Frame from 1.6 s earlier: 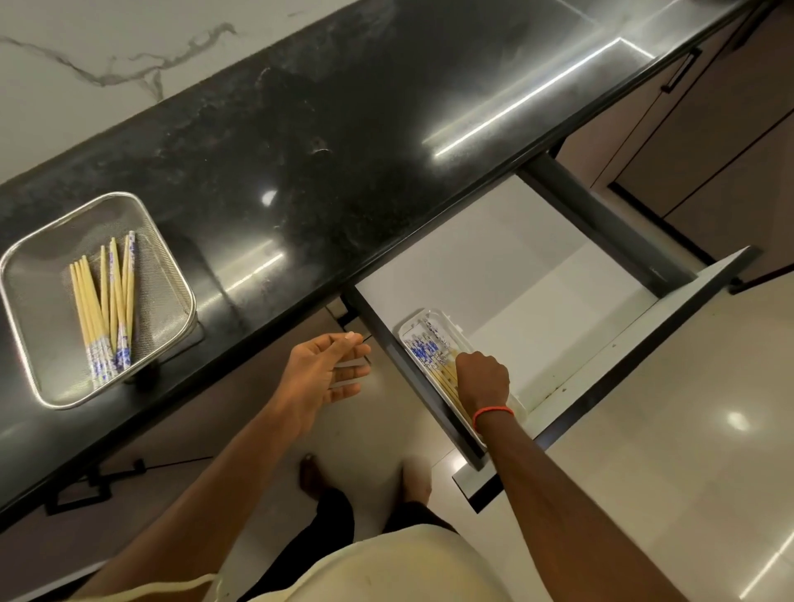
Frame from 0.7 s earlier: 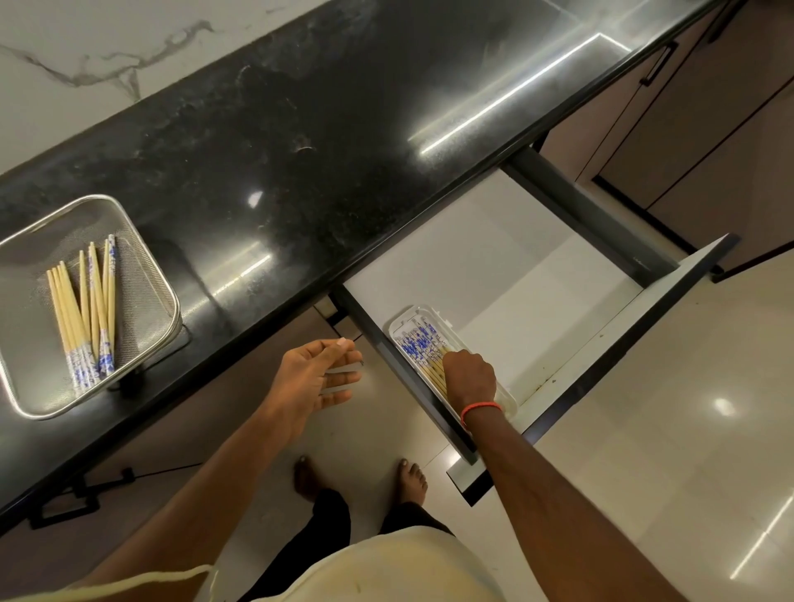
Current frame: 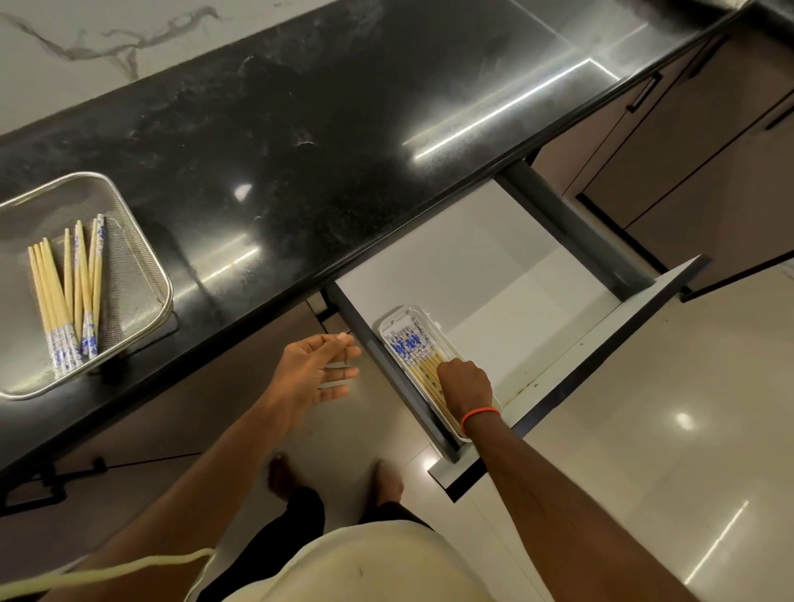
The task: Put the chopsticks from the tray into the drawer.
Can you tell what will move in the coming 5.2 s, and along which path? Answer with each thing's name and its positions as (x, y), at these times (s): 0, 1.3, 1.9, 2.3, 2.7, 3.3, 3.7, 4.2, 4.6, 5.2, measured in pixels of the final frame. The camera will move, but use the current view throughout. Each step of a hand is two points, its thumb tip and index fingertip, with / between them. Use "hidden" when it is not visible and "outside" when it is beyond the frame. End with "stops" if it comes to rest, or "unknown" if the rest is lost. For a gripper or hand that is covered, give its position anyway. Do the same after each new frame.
bunch of wooden chopsticks with blue-white tops: (51, 304) (51, 304) (51, 304) (51, 304) (51, 304) (51, 304) (51, 304) (58, 299) outside outside
left hand: (345, 336)/(353, 340) (328, 355)/(338, 359) (322, 359)/(332, 363) (287, 328)/(299, 331) (167, 285)/(187, 286) outside outside outside outside outside
right hand: (456, 380)/(449, 376) (453, 381)/(450, 382) (440, 387)/(442, 382) (388, 339)/(395, 339) (248, 266)/(262, 262) (25, 308)/(58, 297) (17, 322)/(43, 291) (57, 324)/(73, 321) outside (48, 327)/(59, 302)

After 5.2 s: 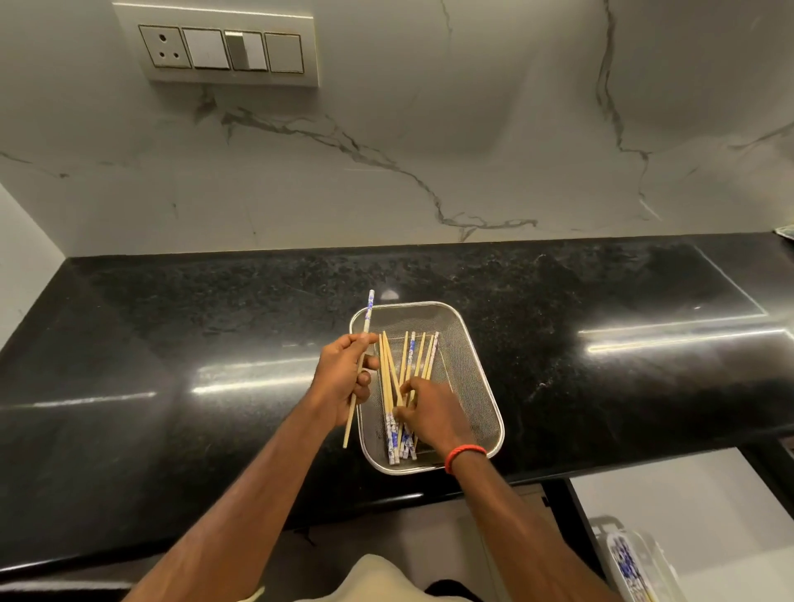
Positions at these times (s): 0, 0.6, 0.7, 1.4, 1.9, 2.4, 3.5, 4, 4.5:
bunch of wooden chopsticks with blue-white tops: (359, 370) (380, 370) (383, 376) (359, 373) (362, 371) (381, 373) (437, 394) (533, 443) (646, 491)
left hand: (366, 338)/(378, 341) (385, 344)/(401, 349) (384, 346)/(404, 353) (365, 351)/(371, 348) (370, 351)/(375, 350) (385, 356)/(394, 356) (453, 381)/(460, 378) (552, 434)/(555, 430) (660, 519)/(655, 518)
right hand: (392, 409)/(400, 391) (415, 347)/(408, 335) (405, 347)/(393, 338) (381, 398)/(394, 394) (414, 352)/(416, 348) (391, 349)/(382, 333) (449, 359)/(444, 363) (547, 410)/(540, 407) (666, 480)/(653, 469)

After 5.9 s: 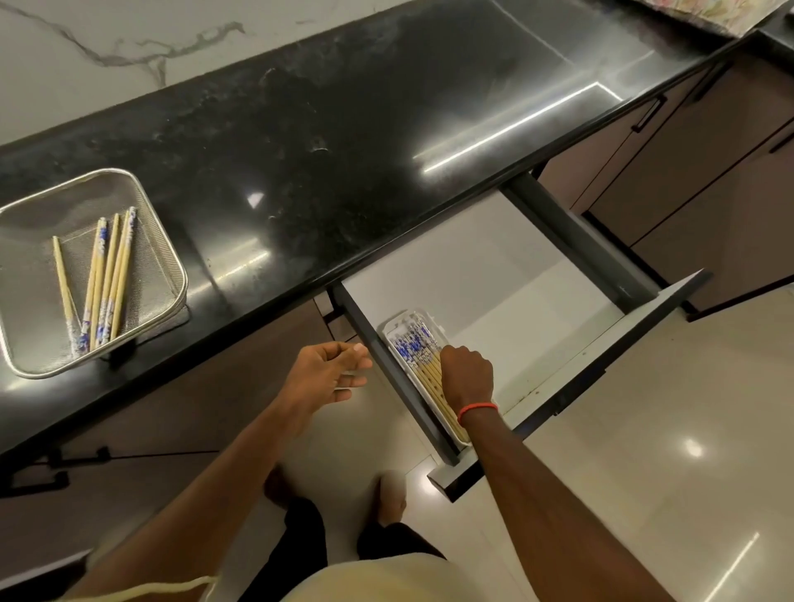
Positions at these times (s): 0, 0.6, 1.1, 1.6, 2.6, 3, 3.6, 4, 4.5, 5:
bunch of wooden chopsticks with blue-white tops: (117, 277) (117, 277) (117, 277) (117, 277) (117, 277) (117, 277) (106, 269) (92, 263) (2, 274) outside
left hand: (361, 345)/(367, 355) (365, 356)/(369, 366) (358, 354)/(362, 362) (346, 356)/(352, 366) (124, 298)/(149, 302) outside/(23, 283) outside outside (8, 264)/(19, 261) outside
right hand: (458, 368)/(450, 367) (456, 369)/(449, 366) (457, 379)/(450, 376) (466, 391)/(461, 386) (179, 287)/(202, 285) (47, 299)/(80, 294) (91, 299)/(101, 277) (77, 282)/(91, 254) outside/(8, 278) (76, 279)/(97, 258)

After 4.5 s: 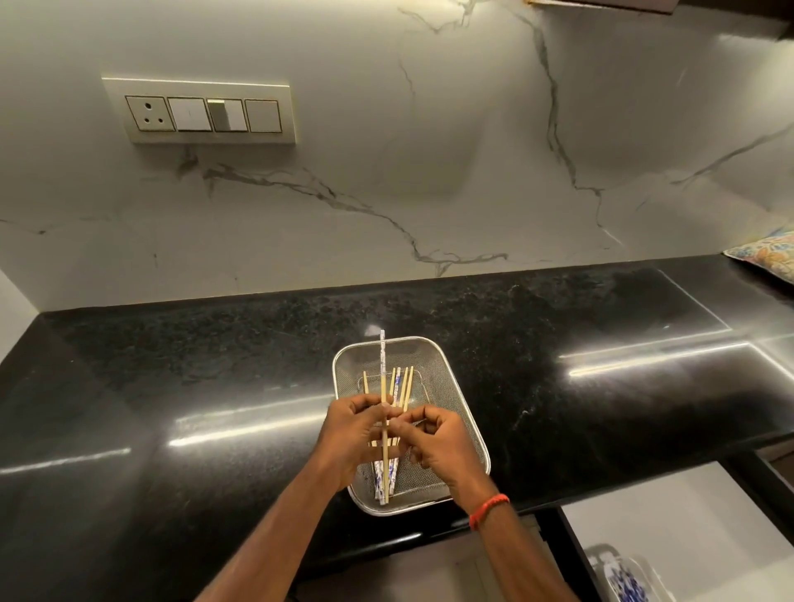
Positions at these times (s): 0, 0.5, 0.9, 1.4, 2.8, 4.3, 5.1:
bunch of wooden chopsticks with blue-white tops: (385, 416) (366, 421) (358, 435) (379, 424) (373, 422) (494, 469) (670, 556)
left hand: (392, 410)/(395, 408) (372, 411)/(370, 406) (365, 427)/(368, 414) (376, 407)/(394, 403) (379, 407)/(379, 398) (512, 488)/(493, 416) outside/(610, 519)
right hand: (390, 424)/(398, 425) (395, 424)/(409, 410) (398, 424)/(409, 404) (386, 405)/(368, 393) (394, 397)/(388, 386) (500, 446)/(512, 423) (690, 569)/(677, 548)

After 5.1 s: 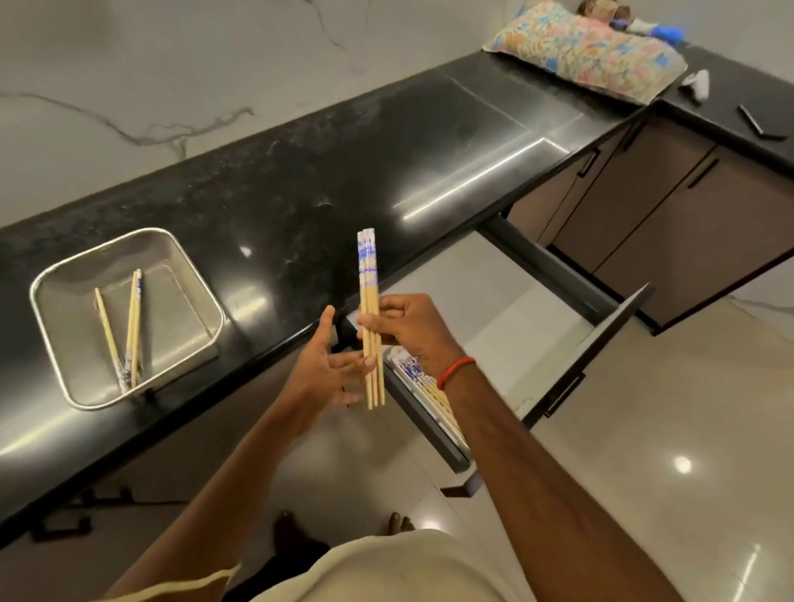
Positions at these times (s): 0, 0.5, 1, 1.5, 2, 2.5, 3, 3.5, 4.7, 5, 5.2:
bunch of wooden chopsticks with blue-white tops: (371, 319) (443, 349) (433, 387) (435, 391) (434, 388) (435, 390) hidden hidden hidden hidden hidden
bunch of wooden chopsticks with blue-white tops: (131, 330) (131, 330) (131, 330) (131, 330) (131, 330) (131, 330) (131, 330) (131, 330) (123, 333) (111, 331) (82, 310)
left hand: (375, 364)/(333, 314) (376, 369)/(376, 368) (363, 373)/(367, 372) (362, 380)/(366, 380) (358, 385)/(361, 385) (342, 375)/(343, 376) (278, 363)/(285, 365) (153, 371)/(165, 367) (1, 346)/(28, 344) (12, 339)/(33, 338) (13, 331)/(30, 330)
right hand: (370, 321)/(371, 311) (438, 356)/(439, 349) (440, 398)/(440, 399) (438, 396)/(431, 392) (445, 391)/(436, 393) (441, 396)/(439, 392) (362, 342)/(368, 342) (182, 318)/(193, 315) (104, 365)/(114, 354) (111, 350)/(109, 350) (64, 334)/(71, 331)

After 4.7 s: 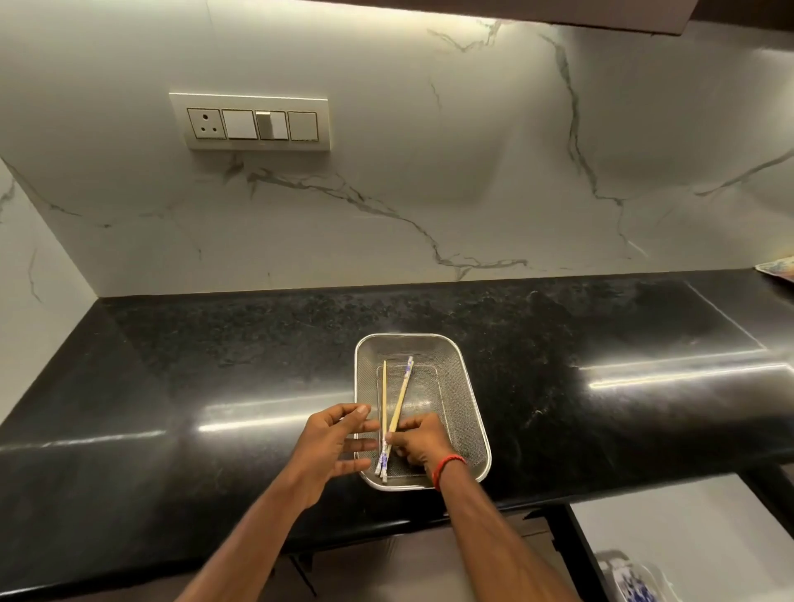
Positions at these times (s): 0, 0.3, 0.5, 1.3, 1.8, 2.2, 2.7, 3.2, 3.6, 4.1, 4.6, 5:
bunch of wooden chopsticks with blue-white tops: (397, 416) (392, 411) (394, 390) (348, 409) (355, 411) (360, 410) (345, 422) (368, 421) (423, 436) (453, 471) (485, 487) (542, 513)
left hand: (367, 408)/(371, 409) (369, 403)/(372, 404) (370, 395)/(371, 395) (356, 385)/(366, 392) (357, 384)/(376, 395) (362, 382)/(383, 388) (349, 395)/(358, 396) (376, 395)/(388, 396) (430, 418)/(446, 416) (470, 449)/(479, 447) (503, 478)/(510, 474) (568, 504)/(567, 499)
right hand: (384, 442)/(394, 436) (395, 432)/(397, 432) (389, 409)/(391, 408) (390, 409)/(404, 400) (396, 366)/(396, 353) (385, 386)/(373, 377) (381, 413)/(390, 394) (380, 393)/(377, 376) (440, 423)/(415, 408) (463, 408)/(478, 392) (505, 423)/(520, 406) (566, 451)/(569, 445)

